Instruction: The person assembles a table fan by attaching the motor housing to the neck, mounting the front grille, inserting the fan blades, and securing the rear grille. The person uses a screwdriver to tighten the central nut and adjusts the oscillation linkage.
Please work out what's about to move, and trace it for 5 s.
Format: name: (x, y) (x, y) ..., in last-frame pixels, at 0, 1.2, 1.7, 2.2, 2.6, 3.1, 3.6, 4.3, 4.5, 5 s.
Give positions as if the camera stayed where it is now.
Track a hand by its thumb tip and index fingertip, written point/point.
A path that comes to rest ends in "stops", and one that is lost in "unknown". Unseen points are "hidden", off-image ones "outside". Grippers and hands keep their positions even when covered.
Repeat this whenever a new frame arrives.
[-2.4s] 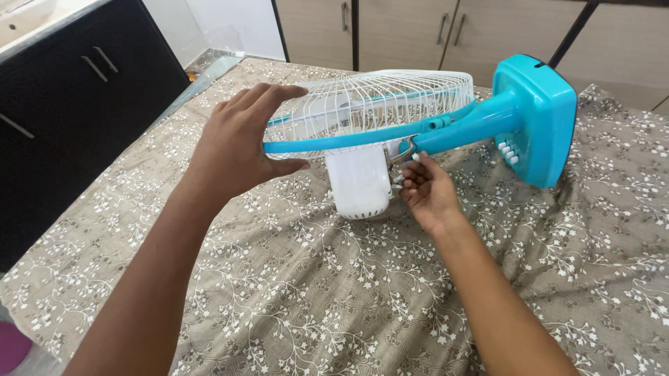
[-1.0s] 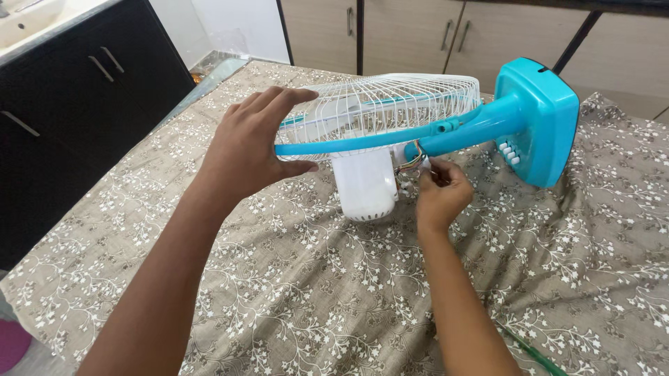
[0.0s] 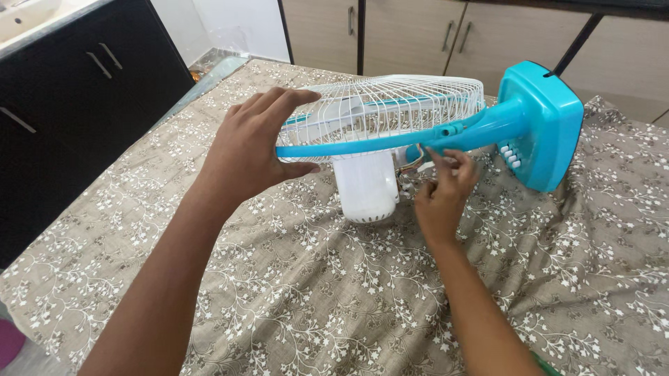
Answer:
right hand: (434, 185)/(428, 154) (425, 174)/(427, 163) (422, 175)/(423, 167) (424, 192)/(417, 175) (427, 170)/(430, 169) (422, 176)/(412, 169) (436, 170)/(433, 162) (430, 166)/(453, 157) (422, 168)/(444, 161) (427, 163)/(444, 163)

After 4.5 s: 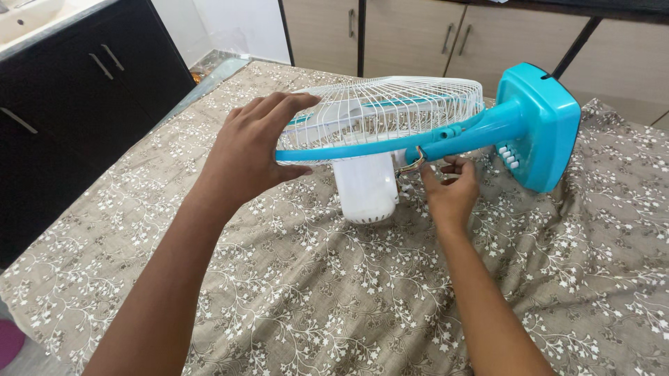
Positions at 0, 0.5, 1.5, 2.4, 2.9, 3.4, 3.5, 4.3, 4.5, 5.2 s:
right hand: (424, 167)/(446, 161) (429, 162)/(446, 163) (420, 167)/(437, 160) (433, 163)/(417, 170) (431, 160)/(422, 170) (429, 157)/(417, 171) (430, 157)/(416, 172) (416, 169)/(436, 162) (424, 162)/(432, 167) (428, 156)/(413, 169)

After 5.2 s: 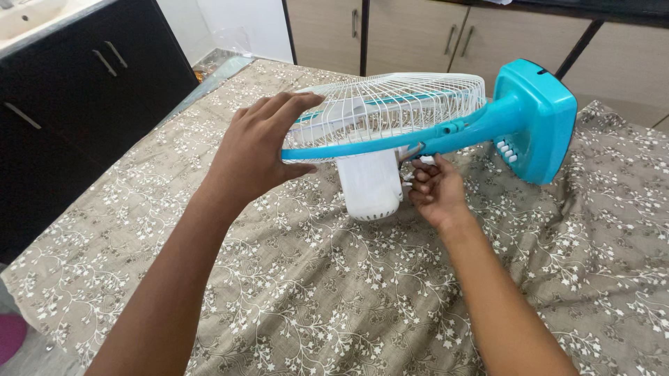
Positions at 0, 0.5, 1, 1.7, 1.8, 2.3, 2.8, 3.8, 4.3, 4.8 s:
turquoise and white table fan: (412, 137) (410, 137) (409, 138) (413, 137) (413, 137) (409, 141) (407, 137) (408, 118) (410, 117) (401, 136)
left hand: (317, 178)/(317, 99) (314, 179)/(314, 100) (313, 178)/(314, 101) (317, 176)/(317, 100) (317, 178)/(318, 101) (313, 180)/(317, 102) (312, 176)/(316, 101) (330, 148)/(308, 80) (328, 153)/(306, 79) (320, 200)/(312, 124)
right hand: (429, 156)/(415, 169) (423, 160)/(431, 169) (416, 168)/(434, 162) (421, 164)/(438, 162) (422, 159)/(434, 167) (422, 161)/(434, 170) (431, 147)/(428, 165) (475, 48)/(487, 31) (454, 47)/(453, 48) (475, 108)/(483, 89)

